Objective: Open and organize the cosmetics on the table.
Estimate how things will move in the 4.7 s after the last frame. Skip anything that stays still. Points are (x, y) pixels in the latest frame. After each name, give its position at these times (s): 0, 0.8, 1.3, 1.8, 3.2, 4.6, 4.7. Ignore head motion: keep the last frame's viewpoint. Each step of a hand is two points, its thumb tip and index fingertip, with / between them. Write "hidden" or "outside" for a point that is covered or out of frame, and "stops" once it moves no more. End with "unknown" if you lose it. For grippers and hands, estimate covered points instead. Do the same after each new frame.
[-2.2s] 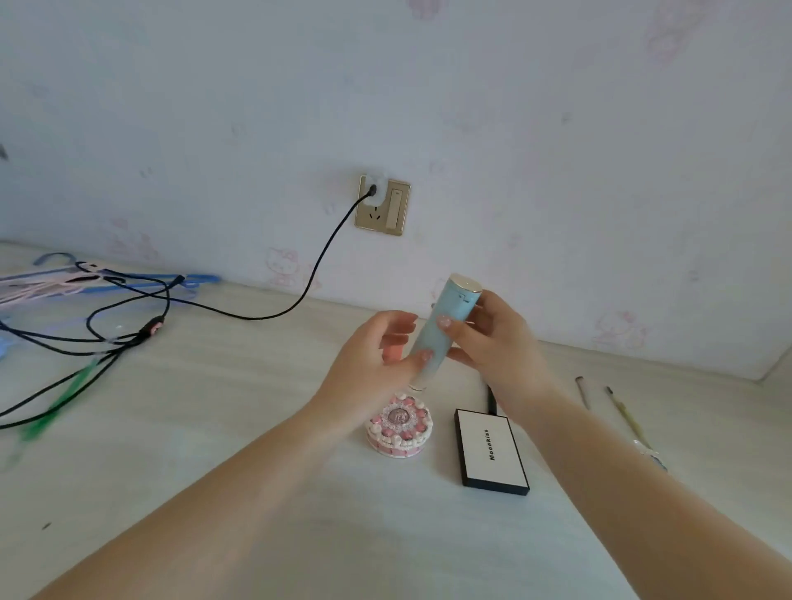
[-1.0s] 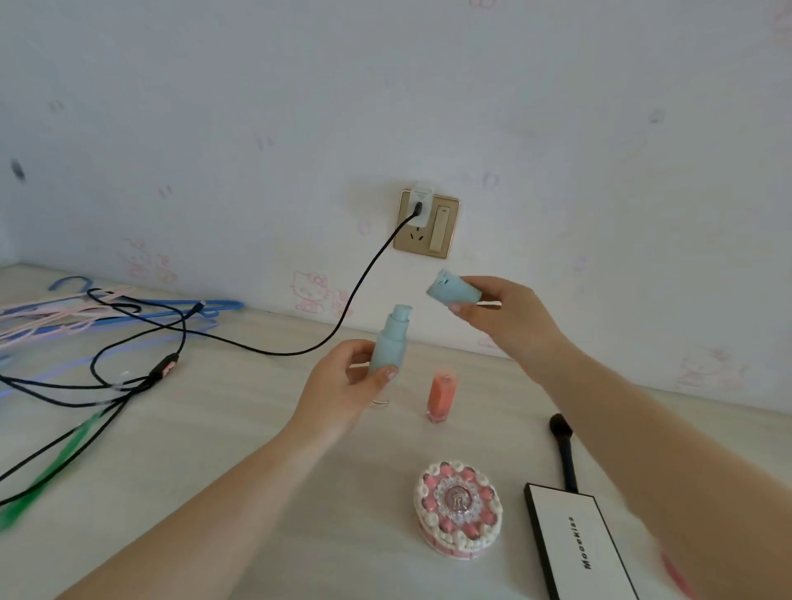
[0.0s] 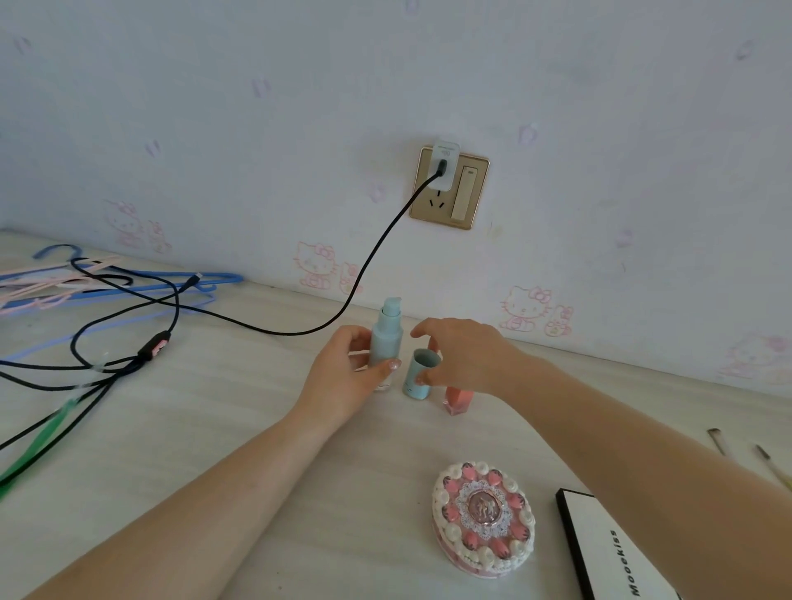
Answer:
coral lip gloss bottle: (458, 400) (448, 376) (487, 395) (506, 416) (474, 420) (482, 396) (485, 396)
coral lip gloss applicator cap: (471, 367) (481, 348) (553, 391) (575, 413) (577, 424) (516, 391) (515, 392)
left hand: (397, 360)/(377, 336) (436, 361)/(426, 324) (510, 425)/(503, 402) (536, 448)/(529, 432) (475, 430)/(474, 399) (494, 410)/(478, 393) (492, 409)/(478, 392)
right hand: (414, 373)/(409, 327) (471, 355)/(468, 337) (540, 348)/(548, 398) (546, 371)/(527, 368) (547, 422)/(543, 396) (502, 400)/(499, 383) (503, 400)/(500, 383)

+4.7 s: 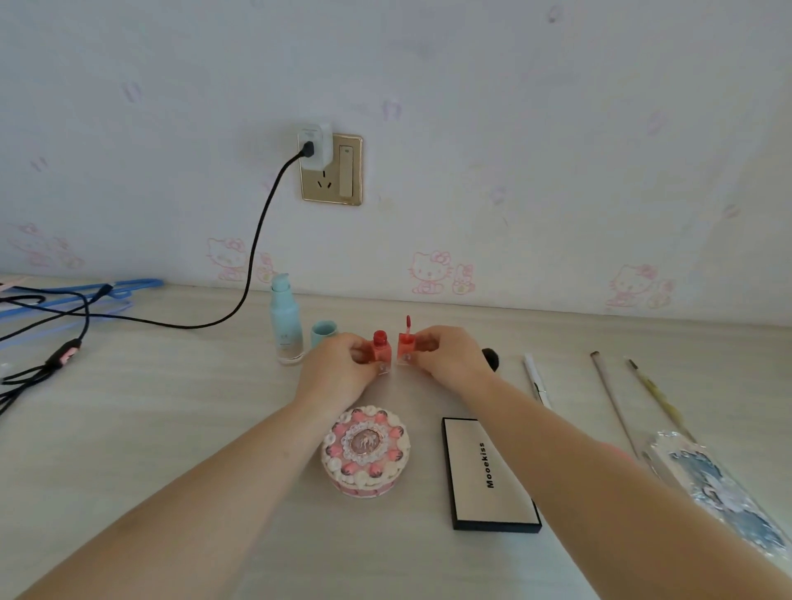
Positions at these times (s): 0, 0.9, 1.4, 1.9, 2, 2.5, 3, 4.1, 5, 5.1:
black powder brush: (491, 362) (491, 362) (491, 362) (489, 378) (489, 373) (446, 374) (236, 407) (223, 415) stops
left hand: (390, 362)/(379, 350) (372, 372)/(362, 346) (465, 374)/(465, 360) (469, 376)/(495, 356) (469, 374)/(490, 353) (439, 384)/(443, 364) (213, 418)/(211, 398) (271, 387)/(273, 359) (515, 377)/(541, 356) (518, 381)/(539, 367)
right hand: (402, 354)/(402, 340) (426, 342)/(441, 312) (503, 352)/(504, 344) (494, 385)/(497, 351) (497, 383)/(495, 352) (463, 380)/(447, 375) (279, 415)/(274, 407) (316, 384)/(324, 359) (530, 393)/(549, 378) (529, 393)/(547, 384)

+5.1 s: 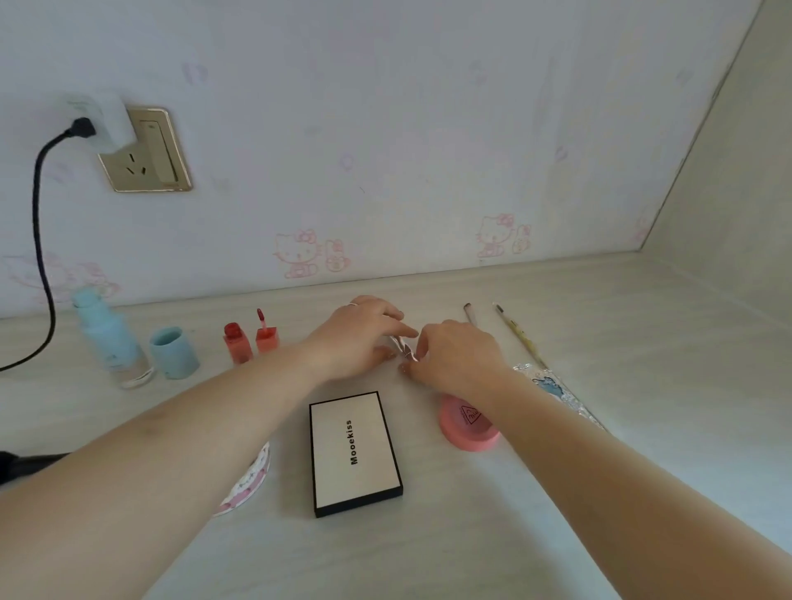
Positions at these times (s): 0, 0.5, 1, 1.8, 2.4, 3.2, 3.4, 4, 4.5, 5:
silver mascara tube: (400, 345) (363, 338) (195, 403) (45, 471) outside (29, 498) (14, 499) (22, 499) stops
silver mascara wand cap: (413, 359) (411, 336) (239, 408) (46, 498) (39, 520) (81, 496) (75, 493) hidden hidden hidden
thin pink eyeshadow brush: (470, 317) (470, 317) (470, 317) (470, 317) (470, 317) (470, 317) (470, 317) (470, 317) (470, 317) (473, 344)
left hand: (394, 348)/(413, 329) (370, 345)/(371, 333) (187, 414)/(208, 394) outside/(46, 460) outside outside/(3, 497) outside (245, 373)/(257, 357) (449, 337)/(463, 316) (463, 329)/(465, 325)
right hand: (402, 358)/(422, 344) (384, 324)/(388, 348) (245, 398)/(257, 399) (88, 437)/(103, 499) (53, 512)/(62, 504) (65, 494)/(94, 470) (62, 493)/(88, 461) (301, 385)/(306, 369) (503, 343)/(505, 331) (470, 352)/(472, 336)

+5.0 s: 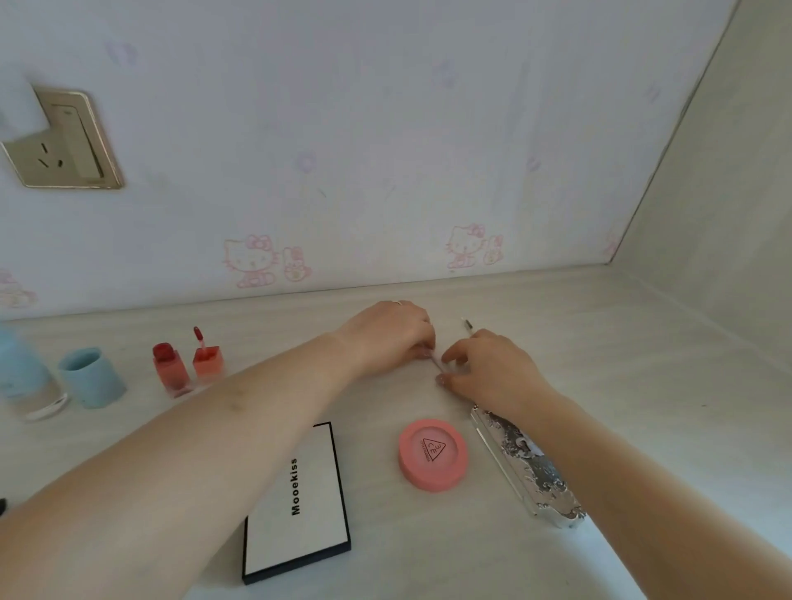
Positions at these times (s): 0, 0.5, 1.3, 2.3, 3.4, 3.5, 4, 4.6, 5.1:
thin pink eyeshadow brush: (439, 364) (415, 353) outside outside hidden hidden hidden hidden hidden
yellow eyebrow pencil with spoolie: (470, 328) (470, 328) (470, 328) (470, 328) (470, 328) (470, 328) (484, 356) (423, 361) (90, 511)
left hand: (430, 348)/(432, 343) (400, 337)/(402, 337) outside outside (455, 370)/(463, 357) (461, 357)/(470, 346) (479, 348)/(485, 340) (415, 359)/(410, 354) (38, 542)/(53, 523)
right hand: (435, 373)/(439, 354) (433, 351)/(422, 344) outside outside (504, 372)/(506, 366) (516, 362)/(516, 357) (488, 360)/(485, 350) (436, 360)/(425, 362) (118, 520)/(143, 522)

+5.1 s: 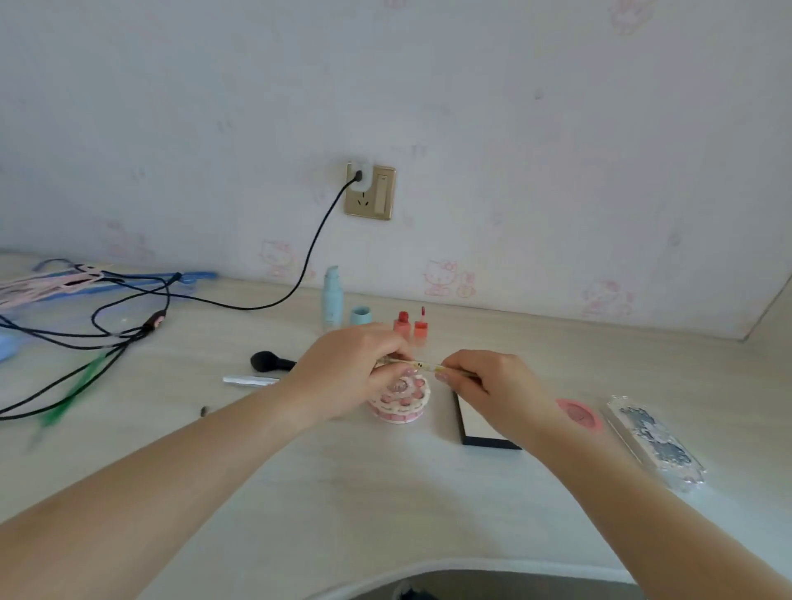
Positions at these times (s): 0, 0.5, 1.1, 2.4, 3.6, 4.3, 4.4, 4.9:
yellow eyebrow pencil with spoolie: (421, 365) (348, 376) (289, 396) (214, 368) (265, 418) (248, 436) stops
clear pencil cap: hidden hidden (360, 392) (274, 386) (193, 420) (206, 427) stops
left hand: (413, 365)/(410, 363) (336, 381)/(343, 376) (246, 404)/(255, 386) (240, 360)/(265, 365) (206, 425)/(222, 409) (199, 435)/(209, 376) stops
right hand: (440, 369)/(440, 379) (383, 378)/(372, 379) (338, 393)/(331, 400) (264, 351)/(249, 353) (271, 400)/(264, 391) (274, 431)/(270, 422) stops

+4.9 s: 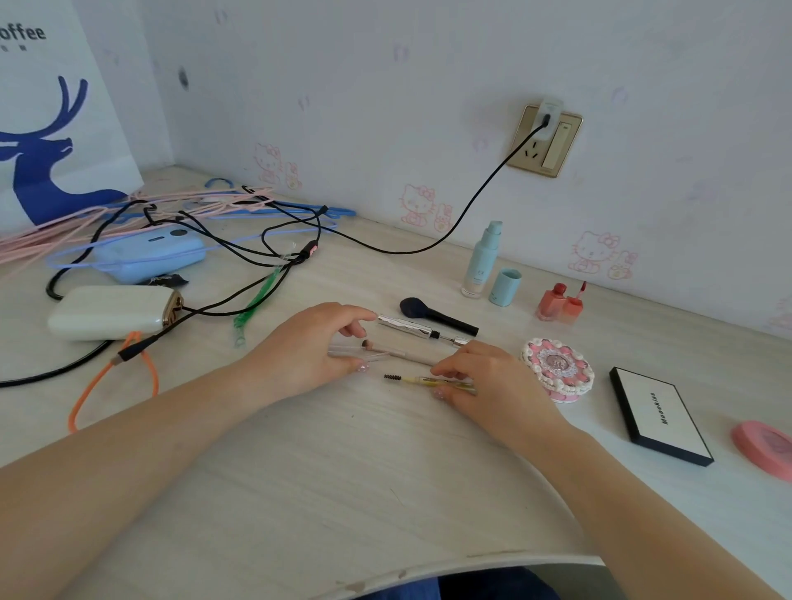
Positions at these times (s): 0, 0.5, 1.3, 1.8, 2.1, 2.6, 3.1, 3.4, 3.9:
yellow eyebrow pencil with spoolie: (436, 382) (486, 378) stops
pink cake-shaped compact: (558, 369) (558, 369) (597, 354) (733, 292) (744, 307) (721, 322) (665, 331) (645, 335) (639, 341)
left hand: (365, 363)/(379, 312) (467, 356)/(477, 313) (565, 370)/(549, 301) (686, 277)/(692, 272) (703, 290)/(737, 291) (678, 301)/(689, 299) (617, 319)/(633, 313) (610, 317)/(609, 314) (621, 331)/(605, 338)
right hand: (435, 385)/(429, 368) (516, 367)/(510, 345) (571, 379)/(578, 323) (679, 299)/(677, 271) (714, 307)/(681, 294) outside/(762, 319) (749, 319)/(715, 327) (728, 324)/(705, 331) (718, 328)/(691, 336)

